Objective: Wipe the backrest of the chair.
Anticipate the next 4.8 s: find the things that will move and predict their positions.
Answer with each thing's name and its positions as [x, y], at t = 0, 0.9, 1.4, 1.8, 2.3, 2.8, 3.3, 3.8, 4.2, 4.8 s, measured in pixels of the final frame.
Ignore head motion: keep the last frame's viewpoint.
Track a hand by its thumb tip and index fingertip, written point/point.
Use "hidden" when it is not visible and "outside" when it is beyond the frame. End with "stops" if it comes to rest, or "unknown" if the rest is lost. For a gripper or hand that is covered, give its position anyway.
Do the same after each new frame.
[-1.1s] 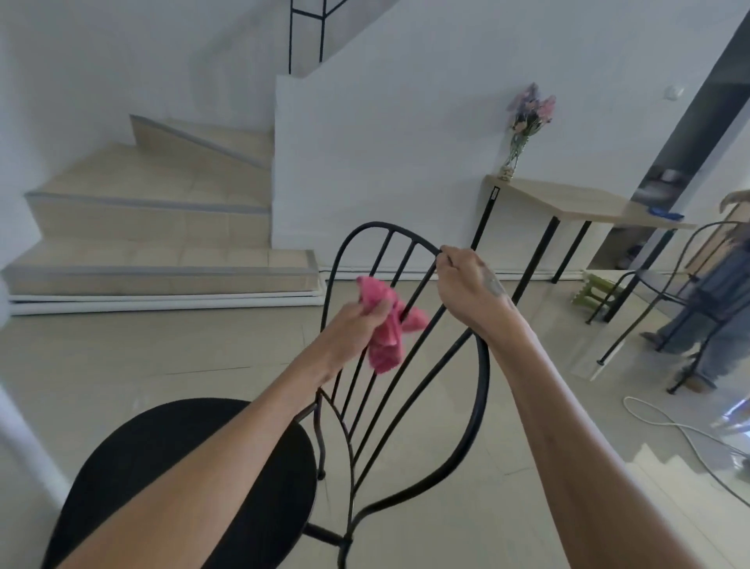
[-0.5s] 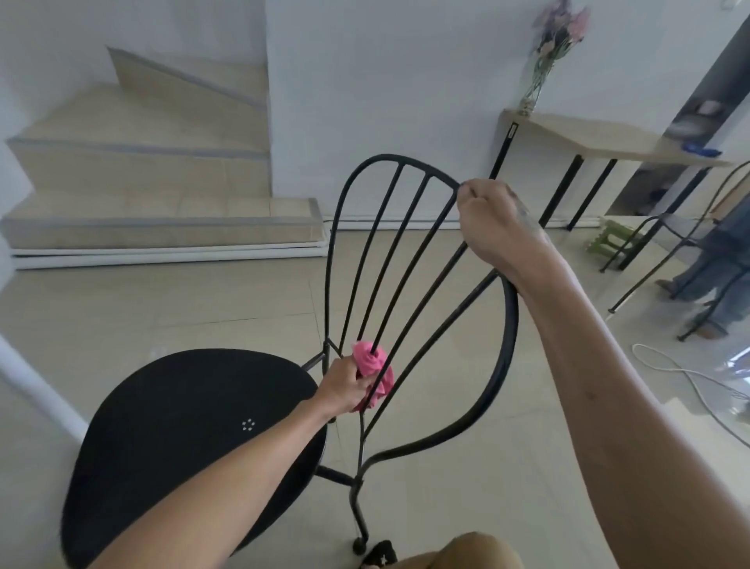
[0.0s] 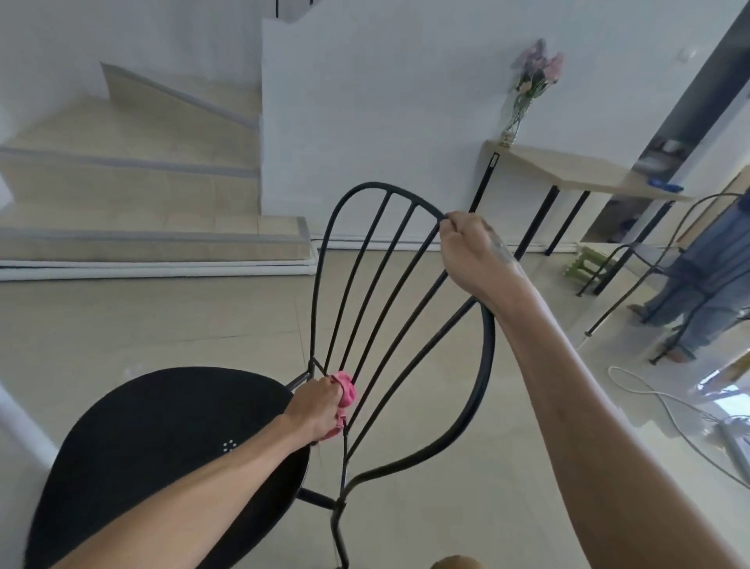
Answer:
pink cloth: [341, 399] [375, 397] [354, 397] [449, 304] [457, 313] [370, 427] [349, 445] [356, 448] [350, 450] [477, 385]
left hand: [345, 408]/[350, 396] [381, 404]/[383, 414] [373, 385]/[380, 384] [466, 293]/[485, 307] [476, 294]/[474, 306] [372, 439]/[378, 449] [361, 453]/[365, 453] [368, 456]/[366, 453] [360, 457]/[359, 451] [483, 364]/[481, 392]
right hand: [447, 217]/[432, 233] [476, 237]/[456, 224] [490, 240]/[459, 247] [465, 247]/[464, 245] [462, 247]/[444, 249] [475, 239]/[450, 242] [467, 240]/[440, 254] [468, 245]/[437, 257] [471, 244]/[441, 248] [463, 247]/[453, 260]

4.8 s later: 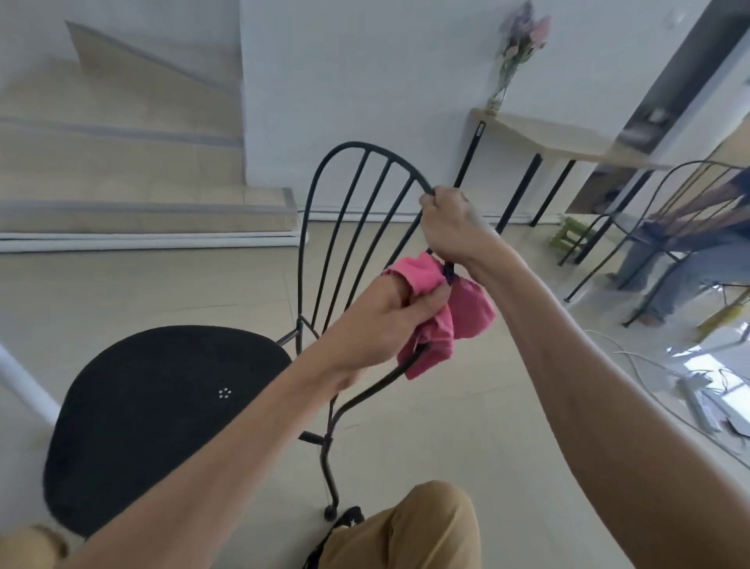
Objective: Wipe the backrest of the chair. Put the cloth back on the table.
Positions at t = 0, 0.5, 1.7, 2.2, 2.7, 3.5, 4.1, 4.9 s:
pink cloth: [436, 311] [406, 358] [300, 422] [153, 444] [144, 473] [120, 412] outside hidden
left hand: [440, 292]/[440, 318] [416, 356]/[426, 378] [304, 424]/[318, 428] [131, 480]/[162, 403] [111, 449]/[72, 394] [88, 441]/[81, 390] outside unknown
right hand: [430, 197]/[422, 212] [434, 204]/[418, 212] [421, 200]/[428, 171] [185, 445]/[201, 419] [192, 417]/[196, 392] [142, 419]/[144, 376] outside unknown

